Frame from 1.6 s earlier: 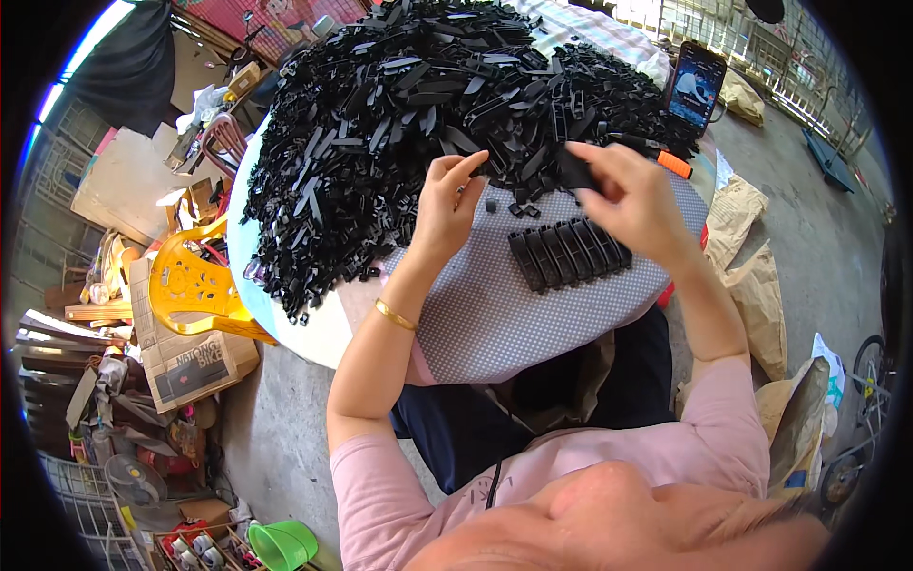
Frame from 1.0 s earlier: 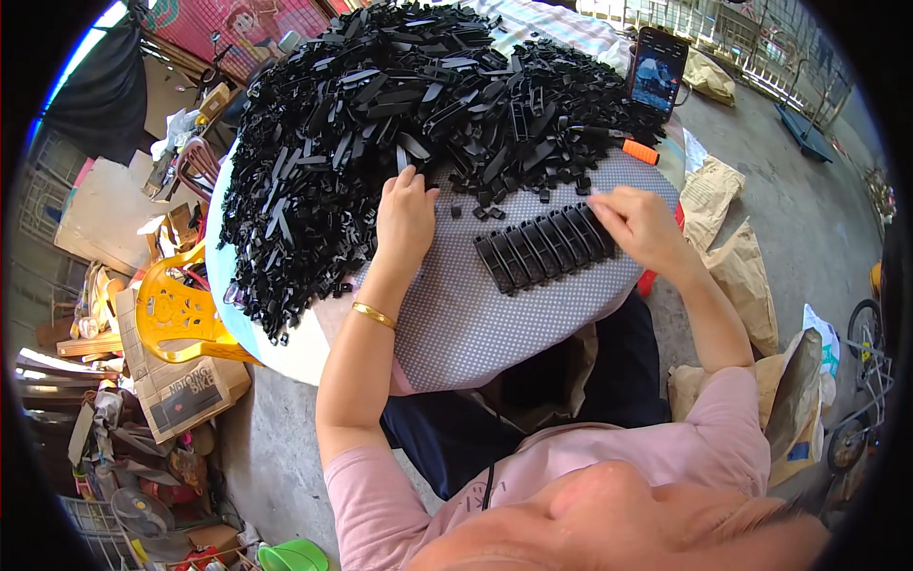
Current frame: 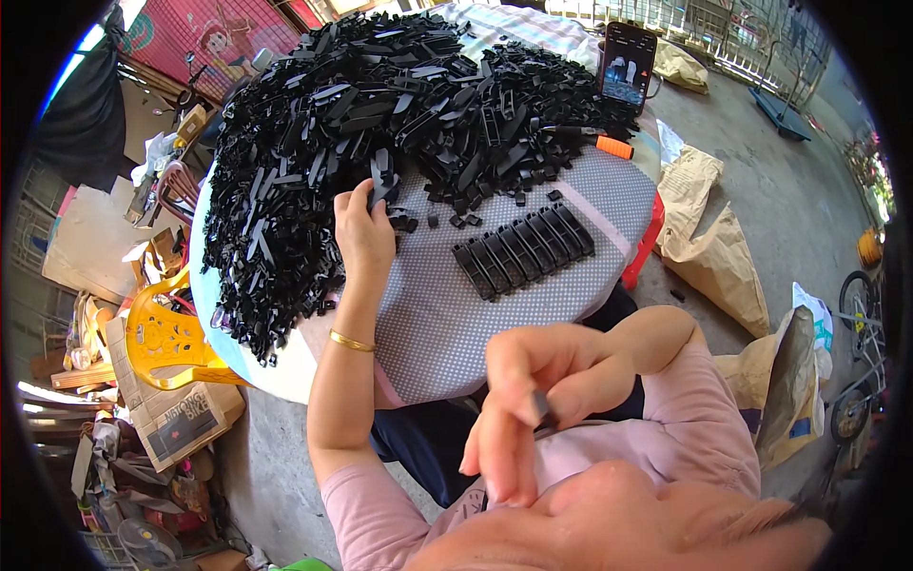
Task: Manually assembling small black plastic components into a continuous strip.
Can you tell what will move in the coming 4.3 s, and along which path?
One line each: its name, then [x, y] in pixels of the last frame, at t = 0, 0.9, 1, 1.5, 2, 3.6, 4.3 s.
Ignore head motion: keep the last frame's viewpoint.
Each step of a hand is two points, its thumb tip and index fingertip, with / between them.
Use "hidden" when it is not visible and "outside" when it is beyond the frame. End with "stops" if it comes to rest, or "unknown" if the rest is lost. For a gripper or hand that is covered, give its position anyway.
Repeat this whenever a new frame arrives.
long black plastic shell: [378, 186] [438, 205] [430, 203] [421, 198] [440, 207] [585, 223] [585, 223]
long black plastic shell: hidden hidden hidden hidden hidden [389, 181] [419, 198]
small black plastic clip: [542, 410] [437, 182] hidden hidden hidden hidden hidden
left hand: [377, 202]/[367, 182] [417, 194]/[446, 193] [425, 197]/[445, 196] [401, 191]/[425, 175] [431, 204]/[440, 174] [383, 198]/[372, 185] [410, 194]/[423, 184]
right hand: [546, 406]/[523, 411] [447, 188]/[446, 175] [444, 190]/[440, 177] [439, 180]/[434, 166] [445, 192]/[438, 172] [570, 185]/[571, 174] [546, 169]/[551, 163]

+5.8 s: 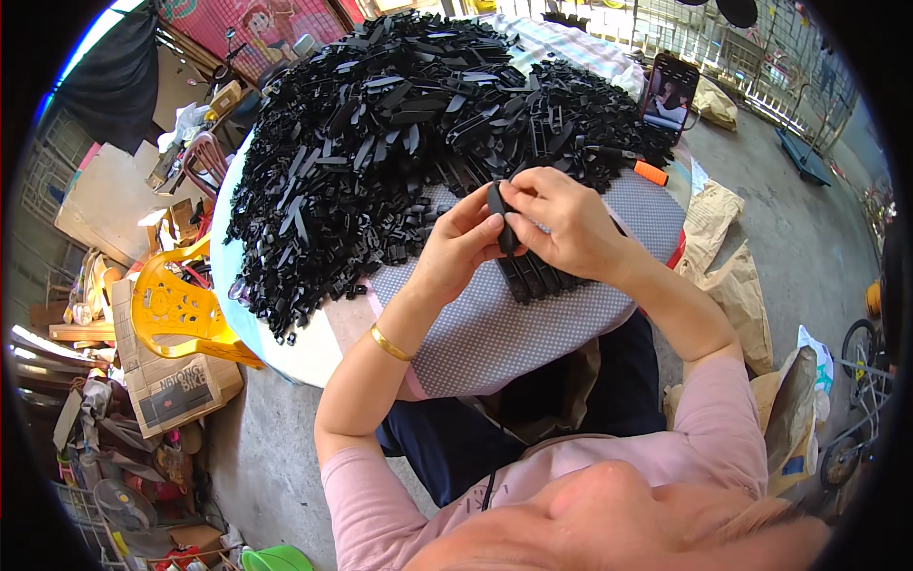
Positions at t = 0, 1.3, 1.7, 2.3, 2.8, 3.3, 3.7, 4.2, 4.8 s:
long black plastic shell: [501, 218] [629, 234] stops
long black plastic shell: hidden [444, 174] [442, 176] [474, 193] [475, 202] [494, 220] [497, 224] stops
small black plastic clip: hidden hidden hidden [553, 169] [511, 190] [491, 189] hidden hidden hidden
left hand: [498, 215]/[506, 185] [430, 190]/[437, 175] [421, 188]/[419, 169] [467, 205]/[465, 181] [448, 184]/[459, 174] [469, 195]/[493, 186] [476, 201]/[492, 185] stops
right hand: [513, 218]/[508, 192] [612, 187]/[610, 176] [601, 179]/[606, 176] [563, 167]/[542, 158] [516, 182]/[504, 174] [503, 195]/[501, 183] [502, 203]/[502, 193] [506, 207]/[505, 199] [503, 246]/[494, 206]

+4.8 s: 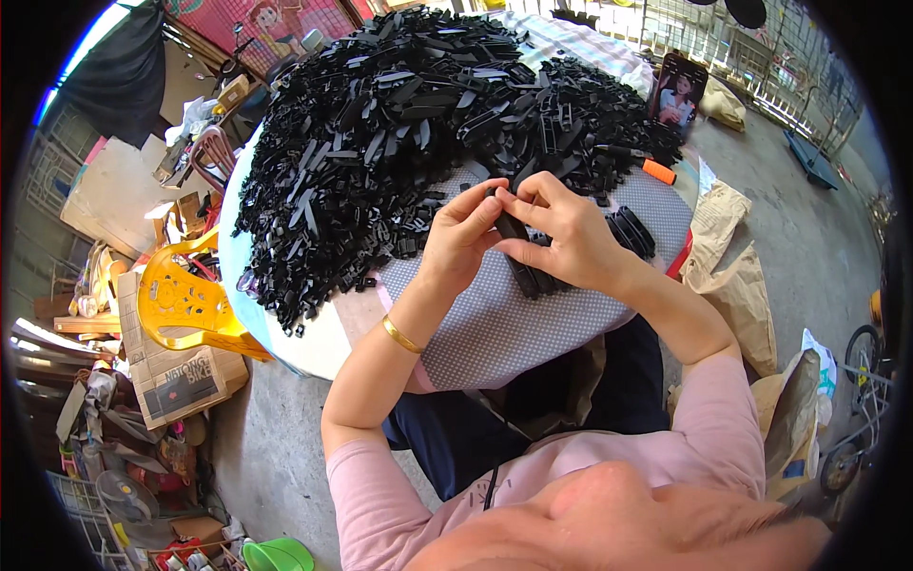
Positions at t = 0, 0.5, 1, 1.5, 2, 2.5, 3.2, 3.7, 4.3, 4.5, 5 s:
long black plastic shell: [509, 224] [664, 210] [666, 227] stops
long black plastic shell: hidden hidden hidden [507, 154] [549, 178] [580, 182] [583, 198] [590, 195] [657, 216] stops
left hand: [489, 200]/[501, 182] [499, 203]/[499, 188] [526, 179]/[514, 163] [506, 165]/[502, 147] [539, 174]/[551, 154] [569, 177]/[580, 167] [577, 186]/[585, 170] [581, 189]/[590, 178] [472, 181]/[484, 162] [473, 179]/[477, 163] [481, 146]/[506, 151]
right hand: [513, 239]/[505, 200] [656, 222]/[653, 195] [626, 194]/[622, 183] [599, 170]/[603, 164] [578, 166]/[577, 154] [594, 170]/[598, 161] [598, 183]/[598, 164] [597, 217]/[596, 179] [658, 222]/[656, 201] [653, 215]/[650, 204] [614, 181]/[615, 173]

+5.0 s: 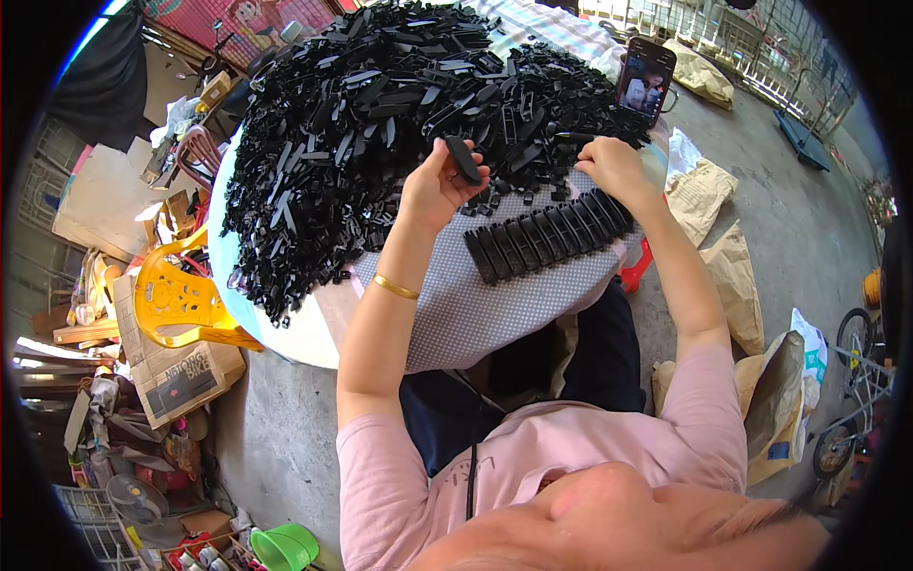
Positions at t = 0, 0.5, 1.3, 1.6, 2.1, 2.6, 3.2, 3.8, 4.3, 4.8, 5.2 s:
long black plastic shell: [462, 160] [489, 173] [529, 188] [528, 190] [559, 188] [629, 197] hidden hidden hidden hidden hidden
long black plastic shell: hidden hidden hidden hidden hidden hidden [469, 158] [484, 169] [517, 165] [518, 185] [520, 190]
left hand: [441, 143]/[466, 145] [473, 153]/[490, 139] [519, 180]/[532, 163] [524, 182]/[535, 162] [531, 187]/[536, 162] [455, 168]/[468, 149] [449, 142]/[457, 146] [467, 149]/[482, 150] [496, 165]/[500, 152] [507, 169]/[522, 160] [510, 173]/[521, 160]
right hand: [579, 167]/[580, 159] [566, 154]/[559, 143] [545, 168]/[544, 157] [538, 191]/[536, 169] [565, 205]/[561, 169] [629, 203]/[625, 186] [580, 172]/[582, 161] [582, 156]/[577, 153] [543, 163]/[537, 154] [536, 161]/[534, 152] [528, 190]/[521, 164]

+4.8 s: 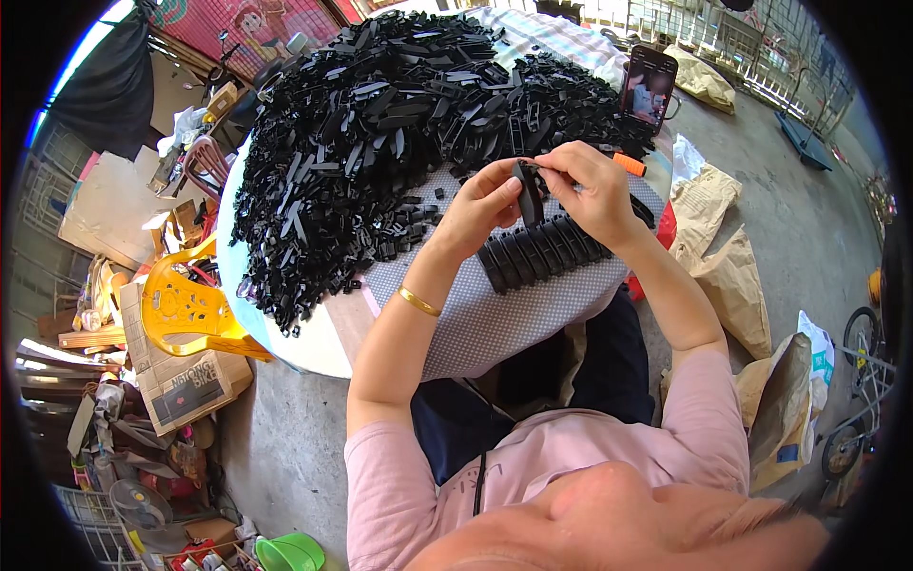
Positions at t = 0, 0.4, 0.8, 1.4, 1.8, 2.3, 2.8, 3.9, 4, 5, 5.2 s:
long black plastic shell: [528, 194] [530, 199] [549, 193] [645, 204] [642, 203] hidden hidden [644, 201] stops
long black plastic shell: hidden hidden hidden hidden hidden hidden hidden [505, 189] [507, 192] [545, 242] [547, 244]
small black plastic clip: hidden hidden hidden hidden hidden hidden [580, 181] [596, 277] [595, 275] [560, 218] hidden
left hand: [517, 178]/[531, 169] [520, 183]/[530, 169] [529, 185]/[538, 166] [475, 181]/[466, 164] [475, 174]/[470, 155] [488, 185]/[484, 166] [497, 182]/[492, 170] [497, 199]/[493, 180] [502, 205]/[499, 185] [540, 242]/[547, 204] [543, 242]/[551, 205]
right hand: [545, 171]/[543, 161] [538, 200]/[530, 174] [550, 210]/[544, 173] [639, 199]/[638, 185] [620, 182]/[621, 170] [590, 186]/[586, 181] [578, 192]/[571, 177] [597, 281]/[585, 260] [594, 278]/[583, 257] [569, 225]/[569, 212] [564, 228]/[563, 214]

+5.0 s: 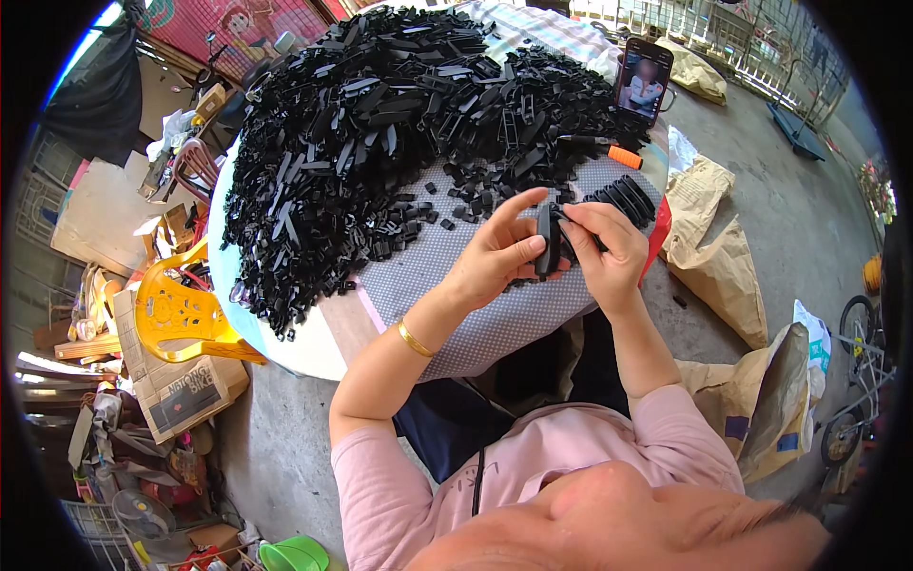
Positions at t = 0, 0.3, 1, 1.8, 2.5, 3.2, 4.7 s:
long black plastic shell: [545, 238] [547, 240] [556, 237] [648, 186] [644, 187] stops
long black plastic shell: hidden hidden hidden hidden [521, 148] [452, 166] [462, 189]
left hand: [539, 238]/[545, 199] [542, 238]/[549, 200] [541, 237]/[547, 205] [494, 208]/[494, 197] [476, 197]/[471, 185] [456, 186]/[443, 160] [451, 178]/[468, 166]
right hand: [568, 220]/[569, 207] [563, 224]/[562, 209] [557, 262]/[559, 224] [644, 180]/[640, 173] [536, 152]/[521, 146] [465, 177]/[446, 176] [492, 187]/[500, 178]

